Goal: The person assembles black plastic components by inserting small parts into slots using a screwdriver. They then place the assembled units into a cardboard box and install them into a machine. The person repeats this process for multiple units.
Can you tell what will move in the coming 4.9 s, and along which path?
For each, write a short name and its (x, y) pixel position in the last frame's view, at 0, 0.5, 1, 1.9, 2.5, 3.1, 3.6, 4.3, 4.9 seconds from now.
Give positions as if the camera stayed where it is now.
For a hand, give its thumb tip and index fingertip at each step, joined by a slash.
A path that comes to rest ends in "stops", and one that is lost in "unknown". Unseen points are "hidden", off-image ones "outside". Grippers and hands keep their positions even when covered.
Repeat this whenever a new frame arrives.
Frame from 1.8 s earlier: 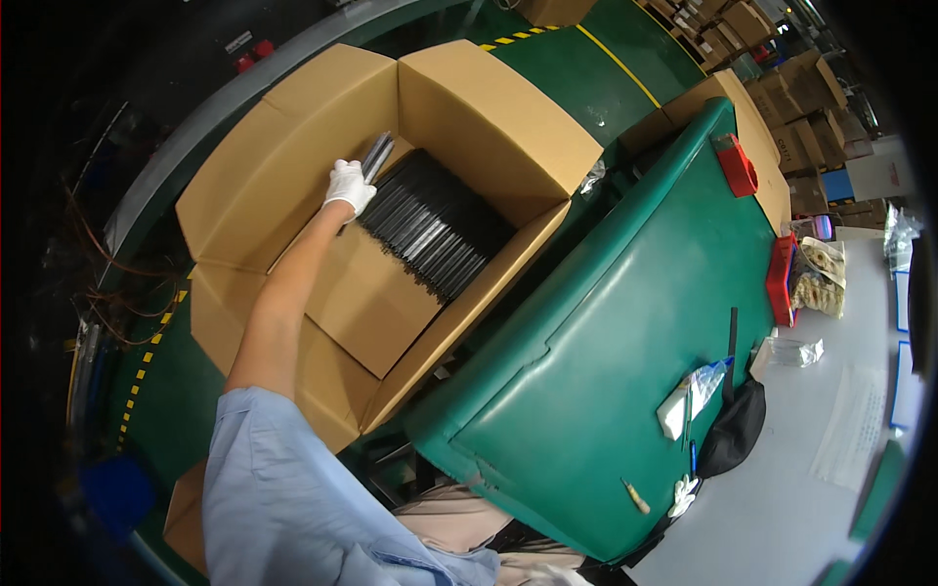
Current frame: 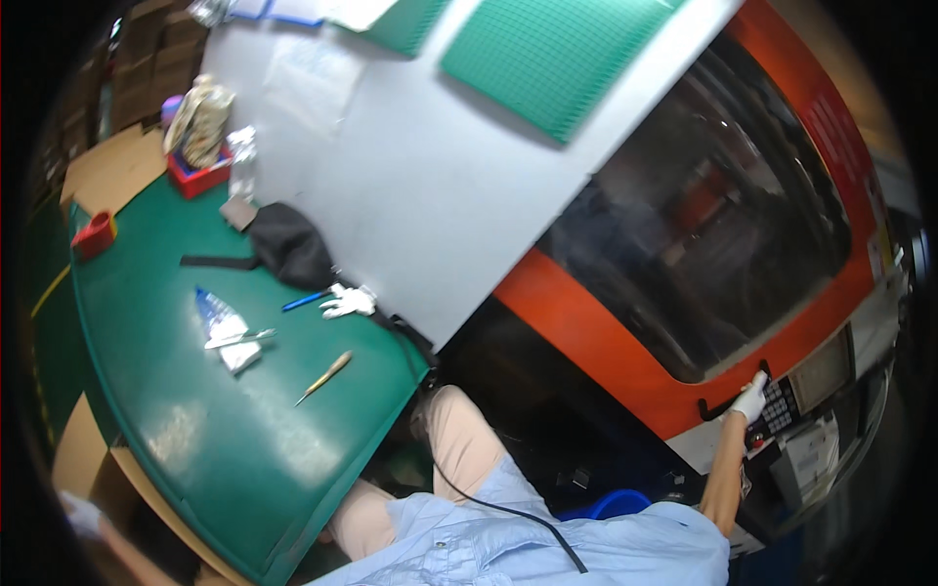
orange sliding machine door: (696, 227) (660, 236) (589, 161) (536, 88) (521, 206) (560, 121) (540, 116) (542, 138) (570, 170)
black plastic sprue: hidden hidden hidden (686, 162) (718, 378) hidden hidden hidden hidden
right hand: (760, 368)/(754, 379) (712, 381)/(725, 368) (701, 221)/(693, 222) (704, 174)/(700, 168) (739, 362)/(734, 350) (693, 201)/(691, 199) (675, 156)/(677, 161) (693, 161)/(693, 163) (668, 156)/(668, 158)

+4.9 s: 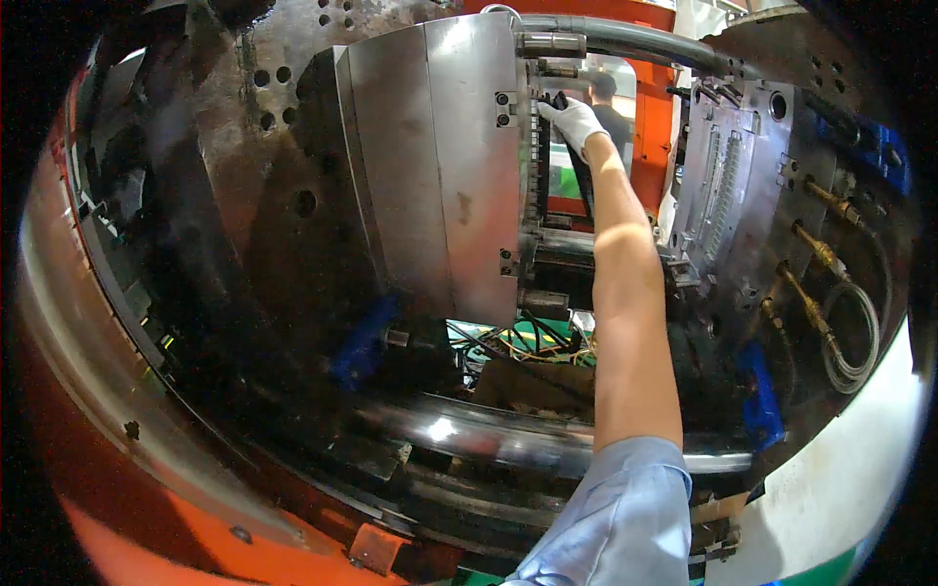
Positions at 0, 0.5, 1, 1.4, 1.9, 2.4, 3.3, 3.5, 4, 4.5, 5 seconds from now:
orange sliding machine door: (132, 542) (120, 537) (122, 444) (310, 357) (546, 442) (600, 460) (386, 551) stops
black plastic grille strip: hidden hidden (596, 189) (717, 307) hidden hidden hidden outside outside outside outside
black plastic grille strip: (577, 164) (575, 162) (631, 195) (762, 311) hidden hidden outside outside outside stops
blue and white plastic packet: (205, 580) (205, 580) (205, 580) (205, 580) (205, 580) (205, 580) (205, 580) (205, 580) (205, 580) (205, 580) outside
left hand: (294, 512)/(307, 524) (299, 519)/(319, 529) (294, 536)/(323, 542) outside outside unknown
right hand: (535, 106)/(547, 106) (540, 98)/(550, 98) (586, 110)/(600, 120) (717, 168)/(730, 204) unknown

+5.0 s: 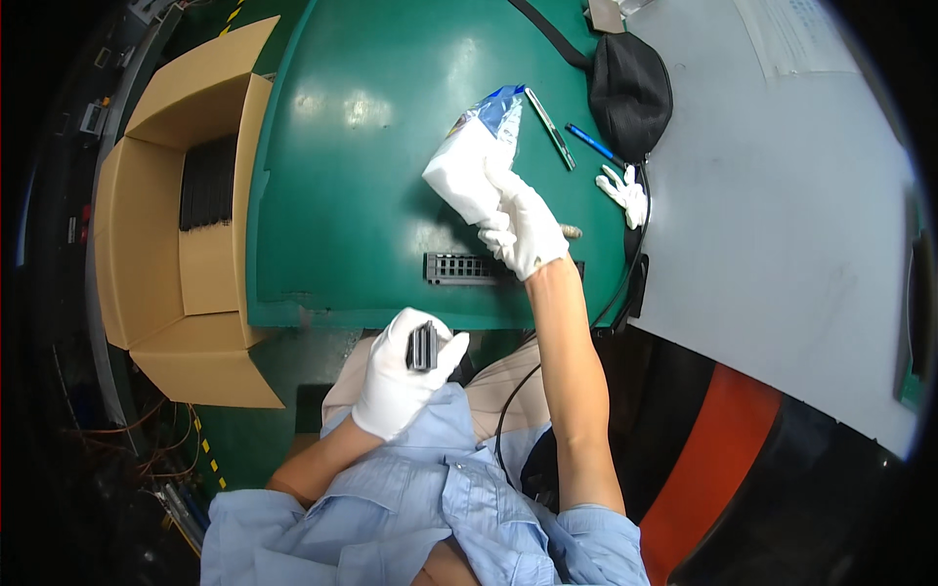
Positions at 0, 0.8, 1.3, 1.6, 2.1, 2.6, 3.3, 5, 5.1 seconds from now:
black plastic grille strip: (424, 349) (445, 355) (444, 356) (440, 366) (428, 360) (380, 184) (383, 172) (427, 471) (425, 460)
green utility knife: (550, 127) (550, 127) (550, 127) (550, 127) (550, 127) (550, 127) (567, 93) (520, 130) (520, 130)
blue and white plastic packet: (473, 154) (527, 297) (522, 279) (526, 252) (489, 226) (493, 65) (485, 87) stops
yellow-handled screwdriver: (567, 231) (567, 231) (567, 231) (567, 231) (567, 231) (567, 231) (567, 231) (533, 403) (539, 404)
left hand: (460, 344)/(436, 337) (472, 359)/(455, 345) (469, 354)/(454, 334) (471, 363)/(450, 355) (459, 355)/(441, 347) (460, 168)/(475, 109) (453, 159)/(476, 115) (468, 469)/(483, 468) (468, 475)/(486, 474)
right hand: (492, 157)/(479, 172) (465, 342)/(496, 298) (468, 343)/(496, 294) (481, 306)/(508, 282) (454, 298)/(476, 278) (487, 100)/(511, 103) (548, 129)/(557, 124) (532, 415)/(517, 401) (536, 427)/(519, 413)

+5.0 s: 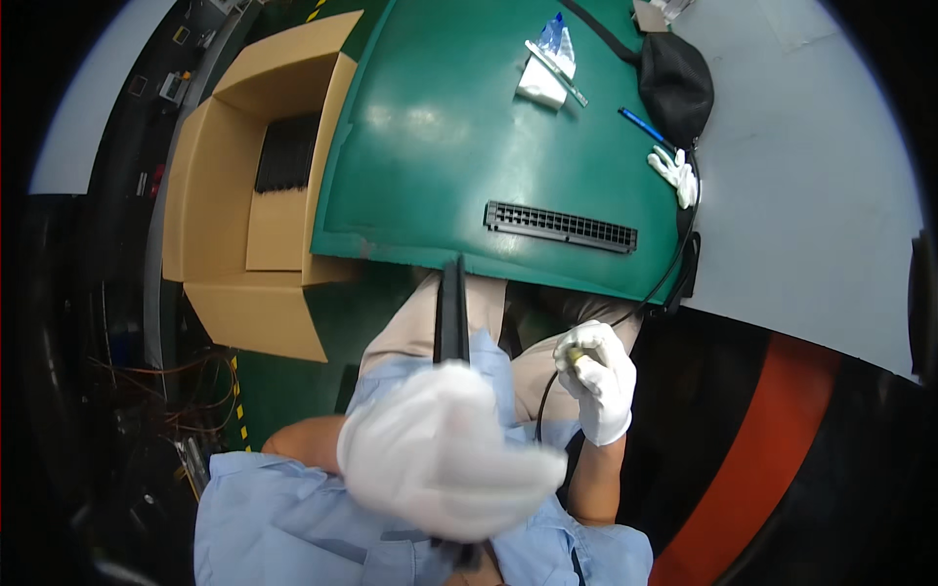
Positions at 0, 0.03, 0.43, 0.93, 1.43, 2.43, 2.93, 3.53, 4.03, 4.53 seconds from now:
black plastic grille strip: (453, 374) (453, 363) (487, 351) (430, 292) (450, 302) (451, 303) (449, 335) (460, 372) (469, 372) (490, 361)
yellow-handled screwdriver: (577, 356) (584, 356) (550, 351) (465, 405) (451, 350) (443, 417) (449, 398) (493, 365) (539, 310) (588, 310)
left hand: (498, 383)/(513, 377) (496, 393)/(516, 389) (481, 347)/(510, 322) (441, 256)/(450, 250) (464, 278)/(479, 288) (468, 275)/(481, 293) (429, 300)/(462, 341) (440, 354)/(458, 399) (448, 359)/(462, 404) (466, 360)/(475, 380)
right hand: (574, 357)/(560, 342) (577, 367)/(561, 352) (505, 353)/(505, 350) (437, 373)/(456, 344) (472, 356)/(475, 346) (468, 421)/(462, 408) (466, 402)/(476, 398) (497, 366)/(517, 368) (540, 313)/(555, 321) (538, 300)/(540, 282)

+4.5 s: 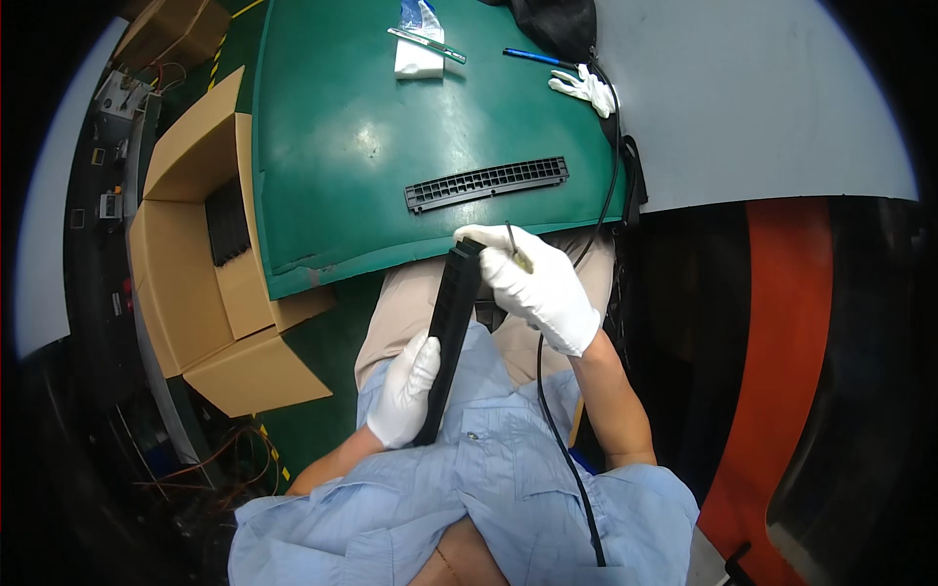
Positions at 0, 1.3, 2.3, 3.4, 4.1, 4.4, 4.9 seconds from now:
black plastic grille strip: (448, 337) (436, 361) (377, 281) (390, 301) (424, 354) (425, 328) (405, 327)
yellow-handled screwdriver: (517, 252) (447, 326) (420, 325) (420, 373) (447, 267) (468, 198) (442, 311)
left hand: (423, 344)/(449, 360) (377, 308)/(444, 359) (375, 231)/(408, 235) (359, 256)/(400, 302) (387, 328)/(418, 389) (394, 316)/(424, 336) (367, 266)/(415, 325)
right hand: (469, 261)/(470, 243) (471, 333)/(469, 319) (429, 327)/(436, 312) (448, 372)/(437, 365) (466, 271)/(471, 268) (475, 215)/(477, 198) (451, 313)/(452, 294)

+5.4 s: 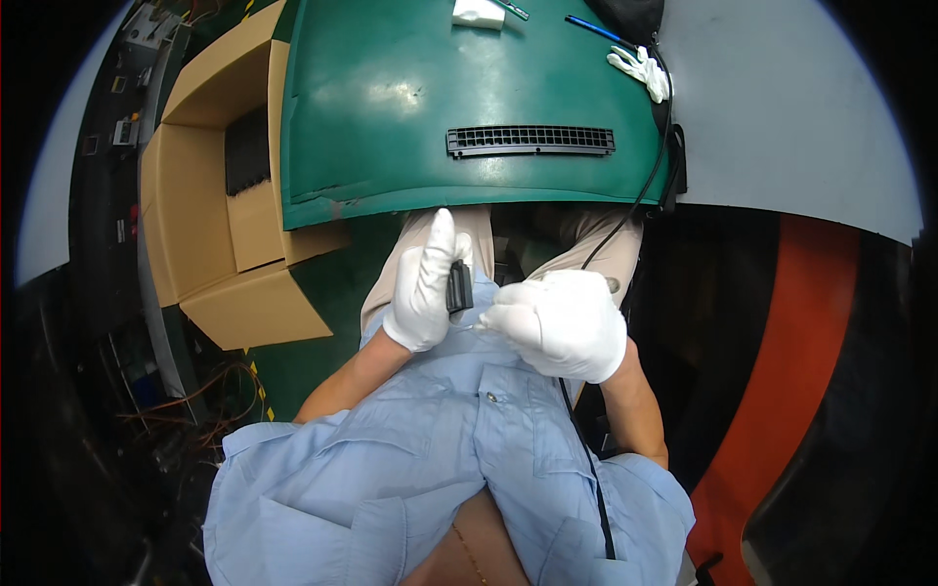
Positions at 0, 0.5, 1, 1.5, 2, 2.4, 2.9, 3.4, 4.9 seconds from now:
black plastic grille strip: (459, 287) (462, 300) (382, 162) (349, 71) (342, 96) stops
black plastic grille strip: (531, 141) (531, 141) (531, 141) (529, 144) (488, 165) (471, 156) (423, 199) (432, 205) (448, 304)
yellow-handled screwdriver: (482, 325) (472, 276) (506, 210) (530, 163) (661, 205) (548, 261) (450, 270) (442, 302) (497, 213)
left hand: (434, 219)/(458, 294) (412, 233)/(464, 293) (408, 166)/(400, 135) (391, 83)/(350, 43) (433, 182)/(486, 139) (387, 131)/(328, 84) (426, 155)/(461, 167) (437, 157)/(467, 175) (416, 275)/(436, 343)
right hand: (510, 330)/(496, 316) (504, 280)/(491, 266) (521, 197)/(527, 176) (532, 157)/(525, 135) (611, 184)/(594, 171) (490, 237)/(506, 223) (463, 272)/(477, 261) (467, 305)/(471, 298) (517, 222)/(527, 222)

